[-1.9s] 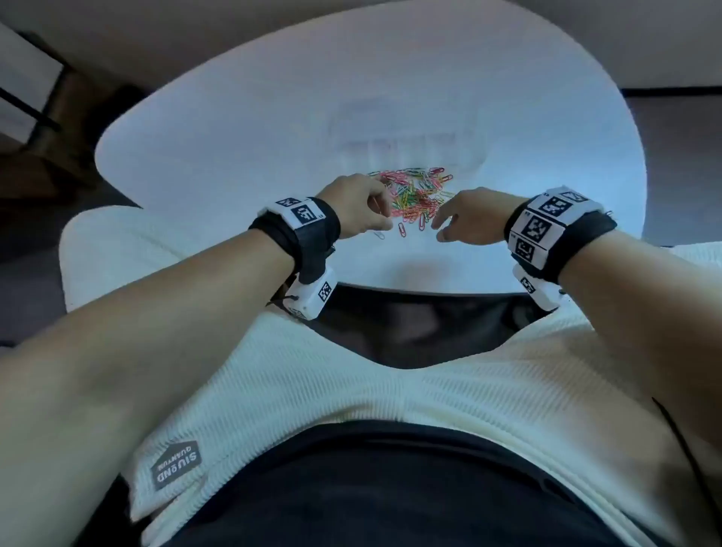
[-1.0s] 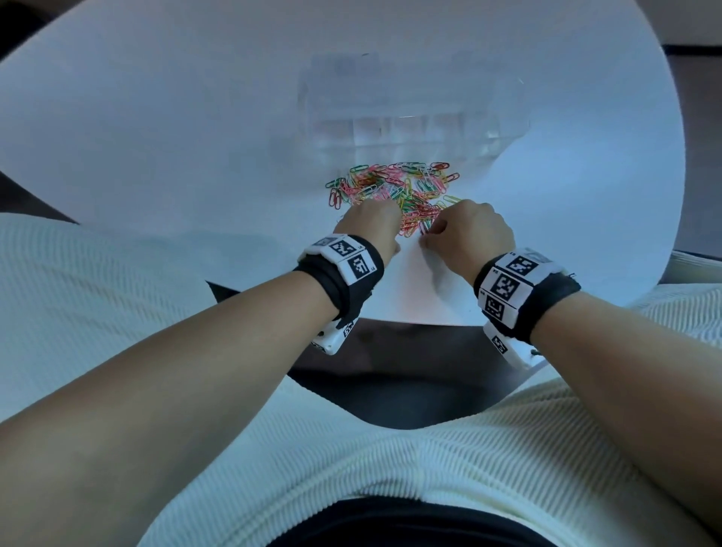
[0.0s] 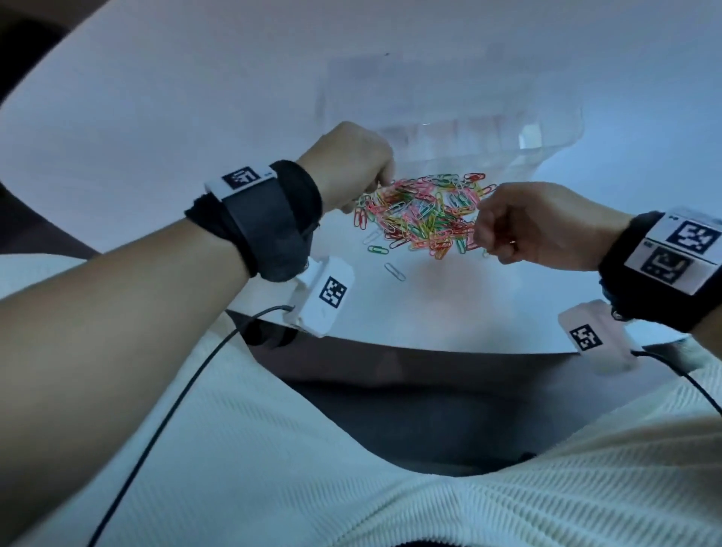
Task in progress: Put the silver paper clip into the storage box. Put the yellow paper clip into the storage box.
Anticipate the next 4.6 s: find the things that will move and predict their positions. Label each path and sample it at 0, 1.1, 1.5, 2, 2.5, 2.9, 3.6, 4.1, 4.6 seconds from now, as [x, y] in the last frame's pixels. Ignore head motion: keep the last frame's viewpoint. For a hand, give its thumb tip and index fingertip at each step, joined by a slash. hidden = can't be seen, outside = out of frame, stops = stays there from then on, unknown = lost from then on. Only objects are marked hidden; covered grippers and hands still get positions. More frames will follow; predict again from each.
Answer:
red paper clip: hidden hidden hidden hidden [508, 111] [516, 117] [528, 125] stops
left hand: [378, 170]/[384, 184] [357, 216]/[351, 216] [356, 218]/[346, 221] [436, 182]/[405, 202] [538, 128]/[518, 140] [541, 101]/[553, 109] [539, 74]/[569, 62] [483, 269]/[493, 265] [474, 267]/[500, 267]
right hand: [480, 208]/[492, 229] [469, 250]/[476, 248] [468, 240]/[471, 238] [508, 171]/[532, 185] [582, 106]/[588, 101] [567, 48]/[547, 88] [634, 2]/[583, 41] [528, 217]/[518, 211] [510, 229]/[498, 226]

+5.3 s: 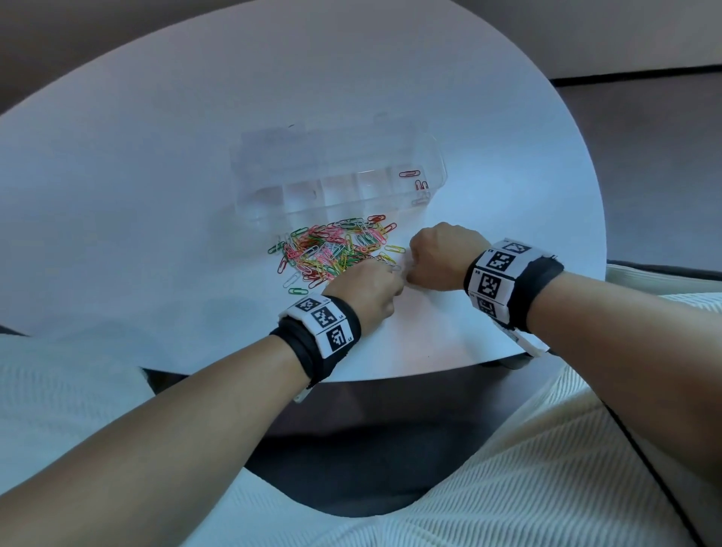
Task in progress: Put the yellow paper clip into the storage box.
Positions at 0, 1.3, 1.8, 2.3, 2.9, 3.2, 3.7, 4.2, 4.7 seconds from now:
yellow paper clip: hidden hidden hidden hidden hidden [404, 170] [395, 175] [387, 181] [380, 186]
yellow paper clip: [394, 249] hidden hidden hidden hidden [405, 173] hidden hidden hidden
left hand: [389, 289]/[394, 289] [385, 260]/[377, 260] [380, 257]/[373, 258] [389, 252]/[375, 254] [363, 216]/[380, 227] [347, 172]/[347, 193] [385, 146]/[390, 159] [367, 176]/[374, 162] [330, 293]/[336, 278]
right hand: [412, 270]/[426, 266] [399, 264]/[418, 255] [405, 260]/[419, 259] [404, 230]/[418, 248] [404, 198]/[412, 190] [382, 123]/[385, 142] [427, 98]/[417, 122] [394, 223]/[395, 237] [389, 264]/[385, 257]

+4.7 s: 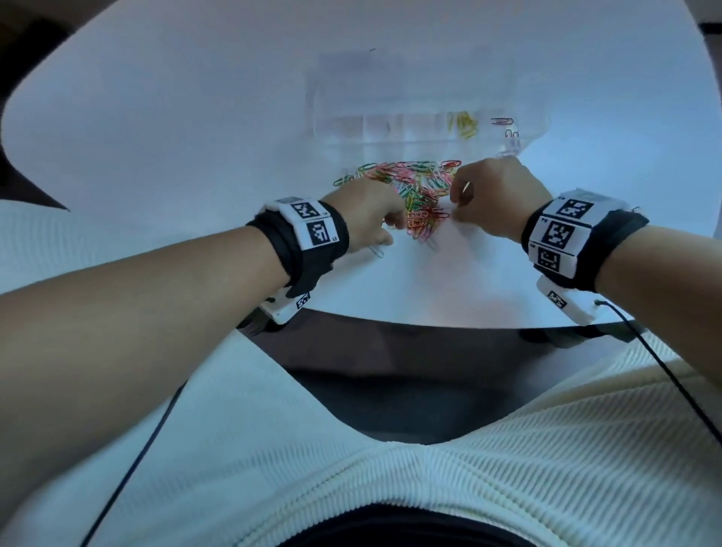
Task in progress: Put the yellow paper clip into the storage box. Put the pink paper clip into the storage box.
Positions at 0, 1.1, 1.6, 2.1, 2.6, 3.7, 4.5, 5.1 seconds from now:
silver paper clip: [449, 214] [446, 215] hidden hidden hidden [462, 117] hidden hidden
left hand: [395, 233]/[402, 220] [361, 186]/[377, 181] [337, 203]/[356, 200] [353, 213]/[357, 205] [353, 214]/[353, 214] [372, 141]/[363, 149] [433, 84]/[451, 80] [376, 193]/[398, 190]
right hand: [459, 213]/[456, 204] [447, 222]/[450, 205] [474, 208]/[467, 218] [424, 236]/[443, 238] [426, 251]/[438, 250] [442, 81]/[440, 80] [489, 129]/[479, 124] [439, 211]/[445, 200]

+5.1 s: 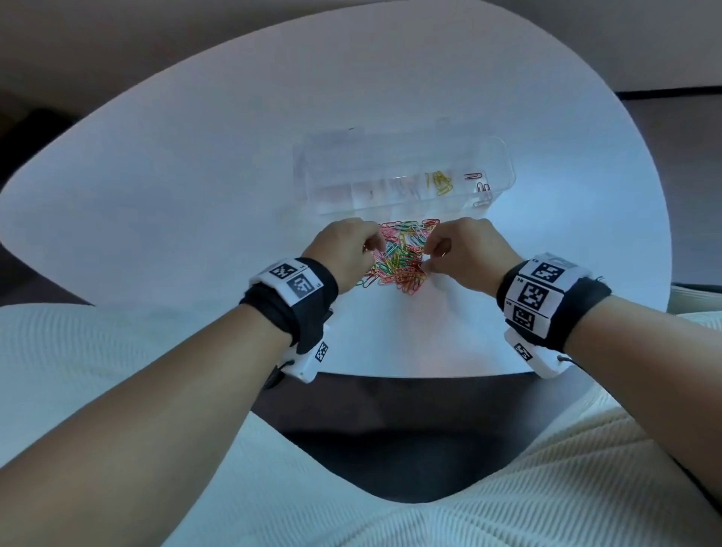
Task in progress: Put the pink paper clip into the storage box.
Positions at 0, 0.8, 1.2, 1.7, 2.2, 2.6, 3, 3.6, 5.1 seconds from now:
silver paper clip: hidden hidden [419, 250] hidden hidden hidden [438, 227] [433, 235] hidden
left hand: [364, 253]/[384, 249] [363, 247]/[375, 236] [364, 237]/[376, 242] [379, 244]/[372, 250] [369, 248]/[372, 242] [373, 242]/[375, 237] [383, 232]/[378, 240] [394, 217]/[391, 240] [379, 175]/[391, 161]
right hand: [423, 266]/[428, 256] [432, 253]/[424, 244] [421, 241]/[408, 246] [397, 249]/[389, 245] [408, 250]/[405, 251] [418, 244]/[416, 249] [443, 233]/[449, 231] [429, 232]/[425, 217] [431, 217]/[426, 225]

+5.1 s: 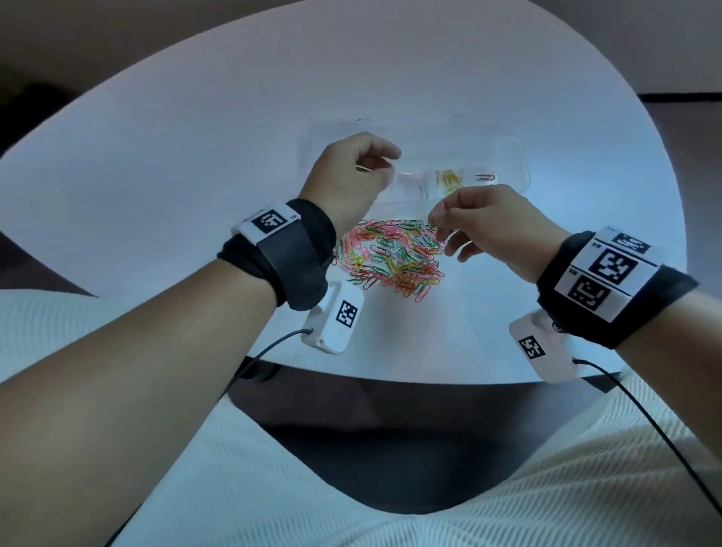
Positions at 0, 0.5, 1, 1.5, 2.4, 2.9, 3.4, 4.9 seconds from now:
left hand: [385, 172]/[399, 157] [334, 257]/[343, 253] [348, 259]/[349, 245] [375, 253]/[383, 242] [398, 244]/[393, 233] [396, 245]/[402, 232] [364, 229]/[367, 241] [384, 242]/[375, 236]
right hand: [438, 219]/[432, 226] [390, 241]/[395, 243] [418, 244]/[408, 243] [400, 244]/[399, 243] [440, 240]/[427, 230] [417, 237]/[421, 249] [401, 251]/[403, 251] [388, 266]/[408, 273]

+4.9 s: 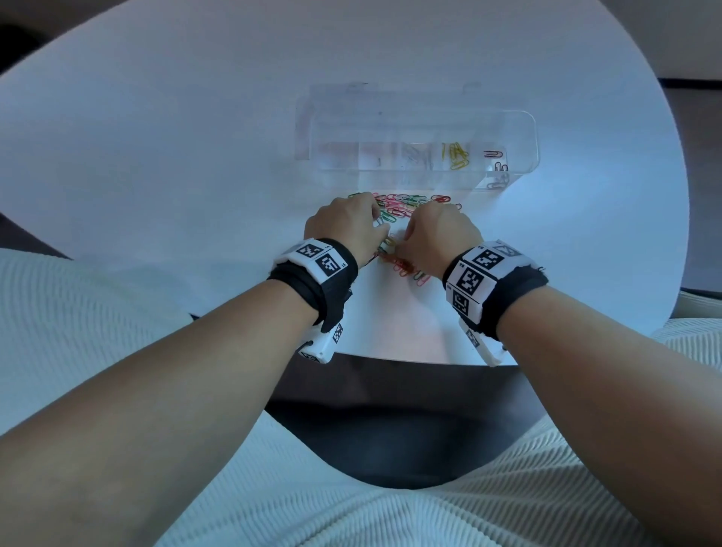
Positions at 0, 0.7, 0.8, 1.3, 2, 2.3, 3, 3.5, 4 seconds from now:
silver paper clip: hidden [456, 225] [460, 228] [459, 230] [459, 247] [464, 182] [443, 148] hidden hidden
left hand: [386, 217]/[376, 210] [384, 230]/[381, 220] [383, 231]/[381, 221] [379, 217]/[380, 213] [384, 234]/[380, 232] [395, 211]/[384, 221] [384, 145]/[397, 129] [437, 122]/[445, 111] [405, 200]/[418, 191]
right hand: [389, 243]/[409, 251] [451, 224]/[472, 229] [454, 227]/[473, 232] [453, 228]/[471, 235] [446, 244]/[462, 230] [461, 219]/[481, 195] [431, 76]/[419, 96] [486, 199]/[458, 193] [434, 209]/[429, 205]

